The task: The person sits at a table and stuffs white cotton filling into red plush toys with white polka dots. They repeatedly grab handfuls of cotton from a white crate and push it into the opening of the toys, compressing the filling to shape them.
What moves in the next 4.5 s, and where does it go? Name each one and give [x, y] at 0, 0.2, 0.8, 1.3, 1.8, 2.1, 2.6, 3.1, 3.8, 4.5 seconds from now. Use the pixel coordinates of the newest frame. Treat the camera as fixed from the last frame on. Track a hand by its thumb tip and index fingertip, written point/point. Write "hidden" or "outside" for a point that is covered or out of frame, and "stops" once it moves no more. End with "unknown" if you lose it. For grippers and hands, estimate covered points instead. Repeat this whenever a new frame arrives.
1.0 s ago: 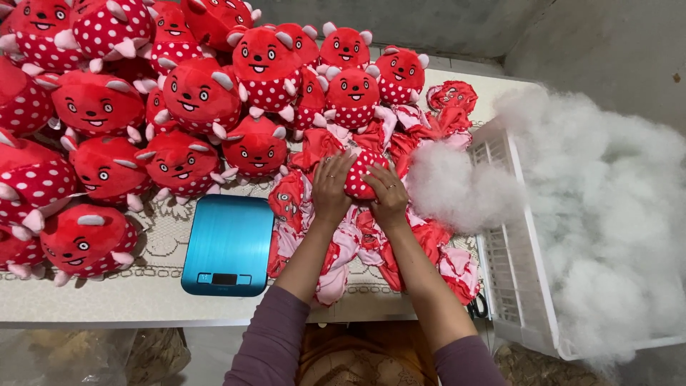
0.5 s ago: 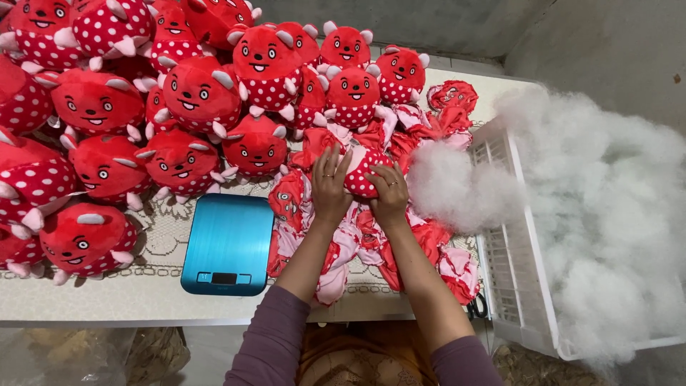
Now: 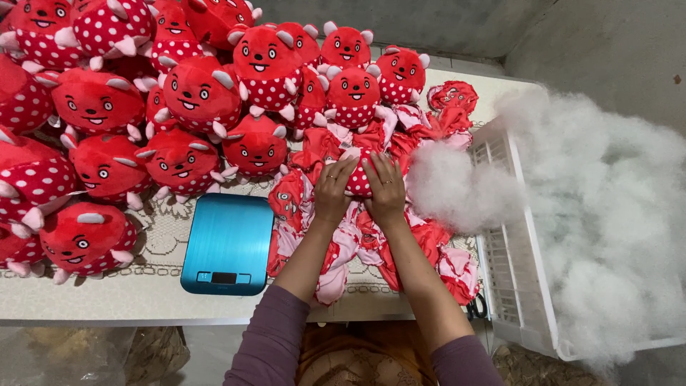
red polka-dot plush toy: [359, 173] [363, 174] [361, 159] stops
left hand: [348, 174]/[358, 159] [350, 173]/[353, 154] [349, 167]/[349, 144] [362, 170]/[348, 141] [356, 166]/[348, 140] [350, 165]/[350, 154] [353, 165]/[346, 146] [351, 167]/[357, 144] [360, 166]/[358, 152] [351, 165]/[352, 155]
right hand: [363, 177]/[361, 160] [367, 179]/[361, 167] [352, 164]/[359, 141] [353, 171]/[365, 151] [348, 181]/[369, 162] [349, 171]/[364, 155] [367, 164]/[369, 155] [368, 194]/[368, 164] [363, 169]/[362, 160] [362, 169]/[357, 160]

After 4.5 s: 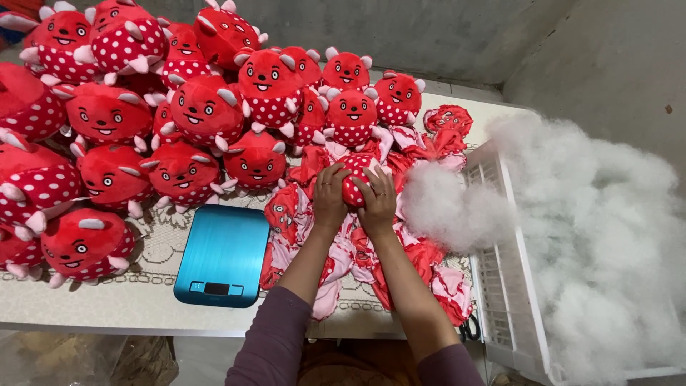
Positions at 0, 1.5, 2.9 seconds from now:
left hand: [347, 182]/[349, 172] [347, 179]/[344, 163] [333, 191]/[343, 161]
right hand: [357, 186]/[353, 177] [378, 186]/[375, 163] [367, 181]/[372, 163]

